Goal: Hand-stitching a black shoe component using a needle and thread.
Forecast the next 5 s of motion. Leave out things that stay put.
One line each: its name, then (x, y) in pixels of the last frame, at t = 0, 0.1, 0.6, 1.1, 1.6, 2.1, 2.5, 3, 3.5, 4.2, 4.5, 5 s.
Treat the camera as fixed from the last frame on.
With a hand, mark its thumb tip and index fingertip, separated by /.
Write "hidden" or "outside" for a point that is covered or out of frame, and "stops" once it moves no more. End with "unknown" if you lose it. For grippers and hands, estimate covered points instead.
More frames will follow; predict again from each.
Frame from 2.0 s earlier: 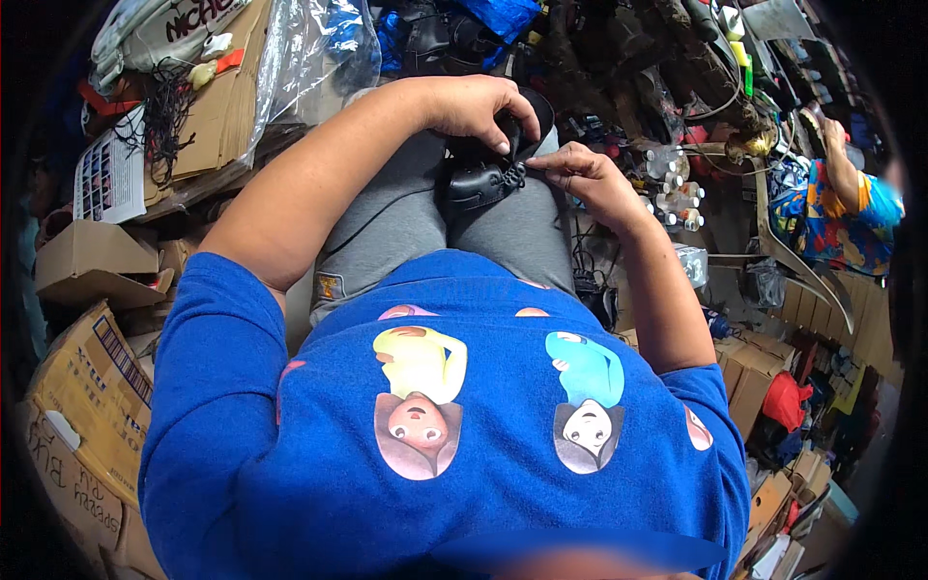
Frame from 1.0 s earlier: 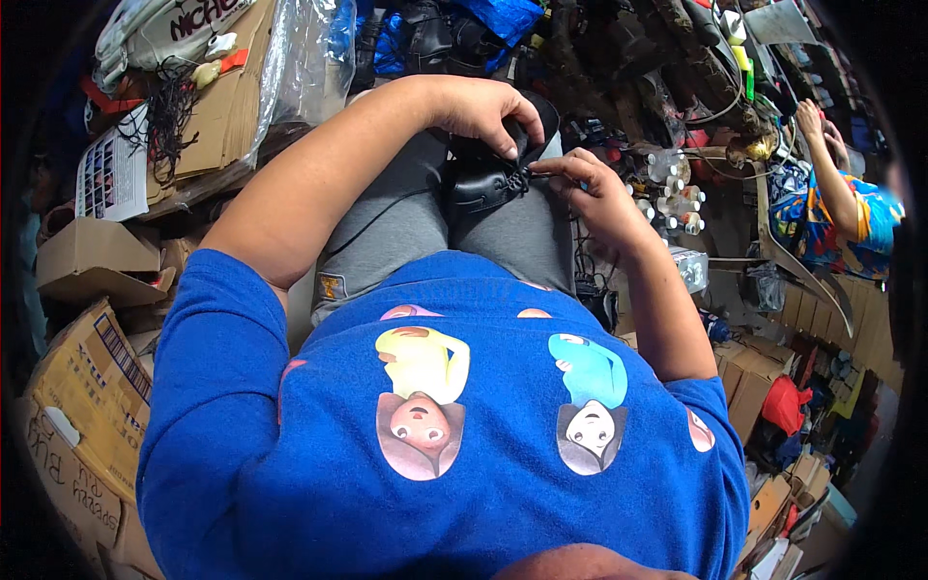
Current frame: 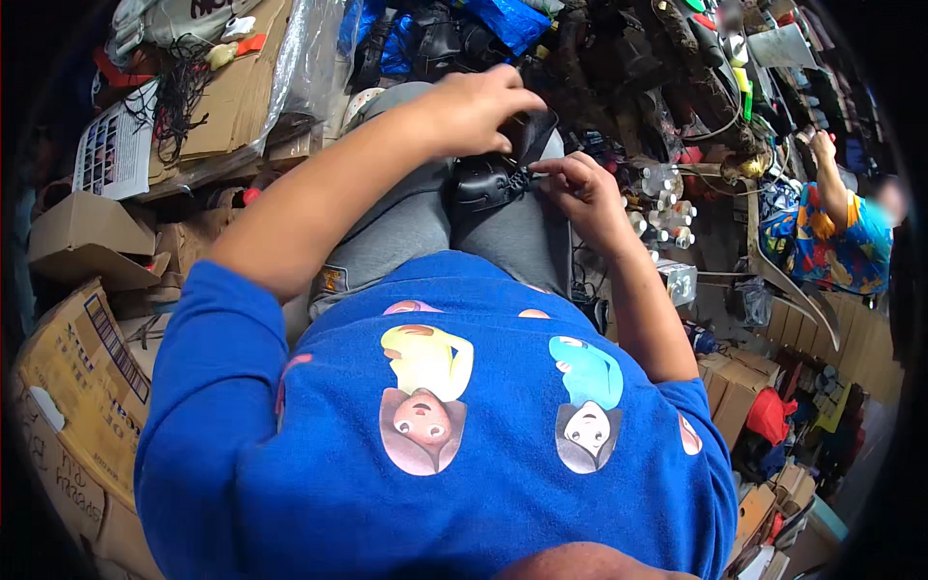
black thread: (519, 178) (493, 153) (411, 169) (499, 157) (504, 160) (516, 175) stops
thin metal needle: hidden hidden hidden (481, 158) (493, 164) (509, 164) (511, 164) hidden hidden hidden hidden hidden
left hand: (498, 141)/(533, 103) (437, 169)/(467, 122) (225, 41)/(228, 36) (454, 152)/(468, 148) (468, 159)/(484, 152) (480, 155)/(498, 151) (479, 156)/(498, 154) (490, 160)/(506, 153) (469, 157)/(496, 159) (479, 155)/(499, 152) (479, 138)/(501, 146) (472, 148)/(497, 156)
right hand: (549, 190)/(535, 172) (546, 176)/(549, 146) (526, 162)/(545, 141) (546, 200)/(532, 178) (554, 198)/(532, 176) (558, 186)/(533, 170) (559, 187)/(533, 171) (548, 187)/(529, 168) (545, 192)/(529, 171) (537, 188)/(527, 168) (542, 179)/(528, 164) (543, 184)/(529, 167)

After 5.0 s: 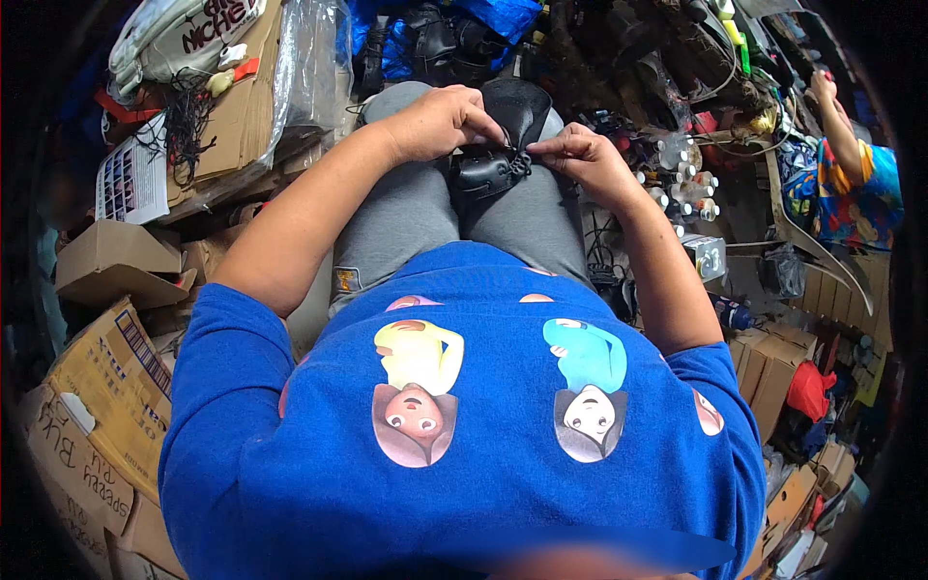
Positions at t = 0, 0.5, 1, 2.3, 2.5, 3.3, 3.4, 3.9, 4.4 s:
left hand: (471, 138)/(497, 142) (486, 134)/(506, 138) (483, 153)/(493, 143) (471, 138)/(487, 135) (476, 141)/(491, 139) (479, 143)/(497, 143) (475, 147)/(494, 144) (476, 142)/(498, 144) (494, 152)/(497, 144)

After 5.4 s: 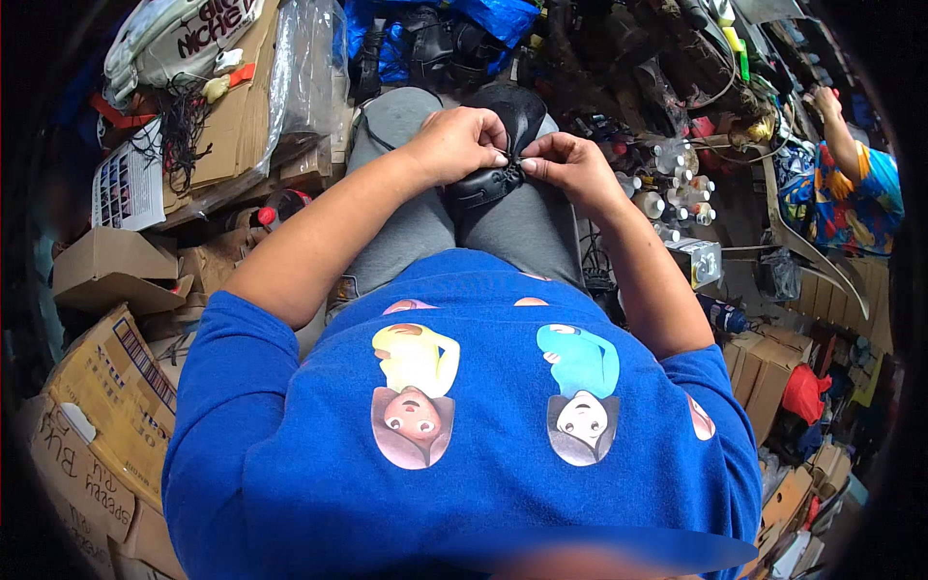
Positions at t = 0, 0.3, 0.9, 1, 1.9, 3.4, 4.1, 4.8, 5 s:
black leather shoe upper: (503, 151) (497, 145) (500, 153) (499, 154) (490, 144) (490, 144) (495, 158) (496, 165) (491, 166)
black thread: (512, 170) (511, 162) (540, 164) (544, 161) (422, 151) (426, 147) (516, 170) (512, 174) (502, 173)
thin metal needle: hidden (532, 158) hidden hidden hidden (618, 181) (533, 158) hidden hidden
left hand: (498, 160)/(496, 150) (482, 153)/(476, 143) (495, 154)/(498, 148) (493, 155)/(498, 150) (276, 117)/(283, 113) (273, 137)/(276, 139) (513, 160)/(513, 140) (499, 162)/(519, 153) (496, 154)/(515, 143)
right hand: (522, 166)/(525, 158) (539, 167)/(547, 166) (571, 186)/(576, 180) (588, 157)/(591, 151) (644, 154)/(638, 157) (627, 181)/(628, 194) (555, 162)/(544, 151) (548, 178)/(533, 173) (535, 163)/(528, 159)

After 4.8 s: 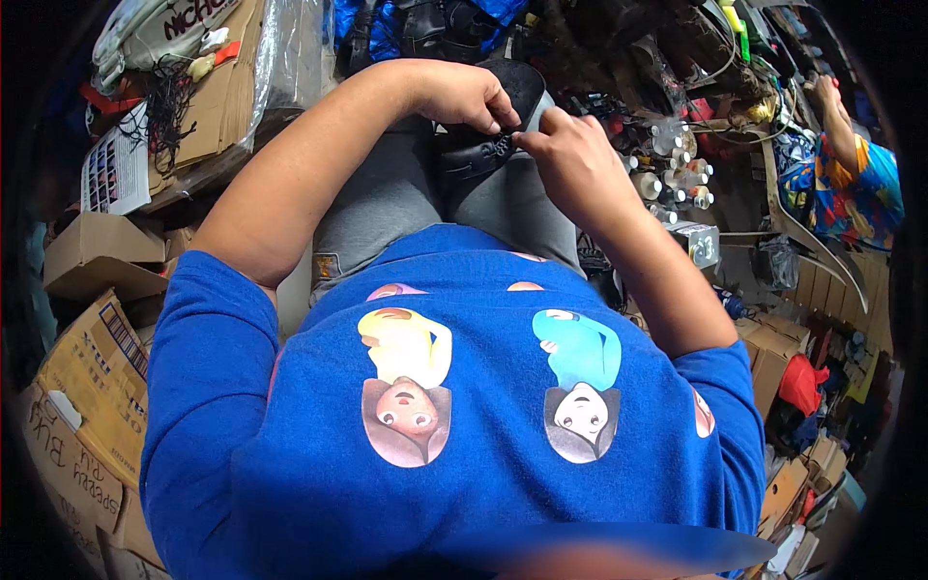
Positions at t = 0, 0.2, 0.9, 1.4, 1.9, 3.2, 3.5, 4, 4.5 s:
black leather shoe upper: (487, 138) (482, 139) (485, 121) (485, 121) (502, 114) (491, 130) (490, 133) (491, 127) (491, 118)
black thread: (503, 145) (494, 145) (534, 115) (459, 107) (401, 75) (514, 137) (523, 138) (510, 135) (484, 95)
thin metal needle: hidden hidden (565, 101) (542, 145) hidden (534, 141) hidden hidden hidden
left hand: (490, 134)/(511, 125) (487, 126)/(507, 115) (368, 36)/(374, 62) (362, 19)/(344, 52) (519, 121)/(516, 78) (505, 111)/(524, 106) (500, 119)/(527, 105) (490, 93)/(517, 76) (456, 124)/(465, 115)
right hand: (540, 150)/(525, 144) (527, 135)/(521, 131) (576, 92)/(566, 99) (615, 122)/(605, 149) (530, 143)/(543, 142) (544, 151)/(528, 129) (549, 141)/(531, 127) (528, 140)/(521, 124) (535, 164)/(518, 131)

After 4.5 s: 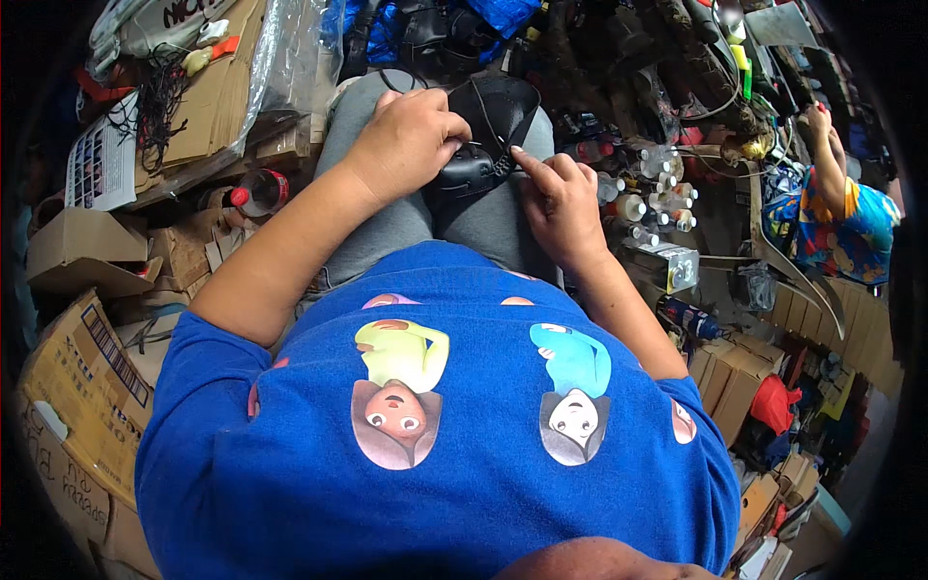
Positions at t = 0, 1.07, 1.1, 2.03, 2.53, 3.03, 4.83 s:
black thread: (486, 116) (486, 114) (487, 114) (497, 101) (412, 86) (392, 97) (290, 167)
left hand: (455, 143)/(464, 135) (464, 142)/(475, 137) (462, 142)/(474, 136) (459, 105)/(467, 102) (263, 47)/(277, 34) unknown
right hand: (530, 189)/(516, 155) (532, 187)/(518, 159) (533, 186)/(518, 158) (546, 175)/(521, 153) (534, 178)/(520, 156) (535, 177)/(520, 155) (541, 182)/(523, 152)

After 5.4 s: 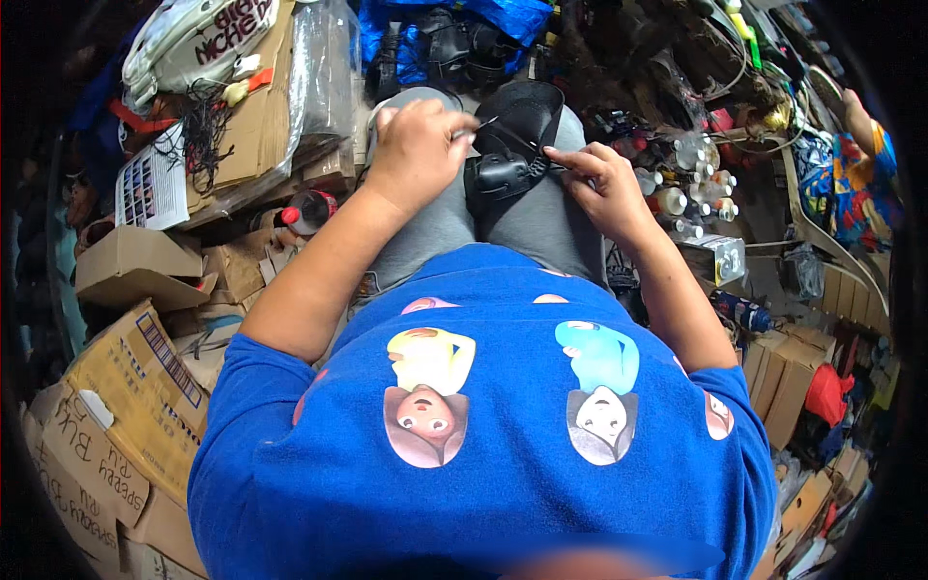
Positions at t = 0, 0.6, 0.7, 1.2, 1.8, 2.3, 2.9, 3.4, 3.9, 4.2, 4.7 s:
black leather shoe upper: (515, 141) (522, 146) (522, 146) (521, 151) (520, 145) (530, 141) (513, 157) (501, 156) (497, 148) stops
black thread: (508, 136) (539, 162) (538, 162) (537, 164) (534, 156) (554, 157) (551, 172) (543, 168) (450, 156) (419, 163) (422, 157)
thin metal needle: (483, 125) (528, 148) (529, 148) hidden hidden hidden (562, 166) hidden hidden hidden hidden
thin metal needle: hidden hidden hidden hidden hidden (530, 147) hidden hidden hidden (423, 118) hidden
left hand: (468, 143)/(473, 132) (495, 146)/(513, 138) (496, 146)/(514, 138) (509, 145)/(520, 140) (512, 155)/(512, 140) (516, 154)/(512, 146) (506, 159)/(509, 153) (496, 158)/(495, 153) (368, 167)/(382, 155) (365, 98)/(395, 98) (366, 228)/(360, 213)
right hand: (570, 180)/(550, 156) (581, 163)/(552, 152) (581, 165)/(552, 151) (571, 164)/(547, 150) (553, 161)/(546, 143) (576, 162)/(582, 155) (580, 183)/(583, 181) (578, 149)/(574, 139) (605, 166)/(602, 161) (626, 73)/(603, 73) (592, 192)/(582, 174)

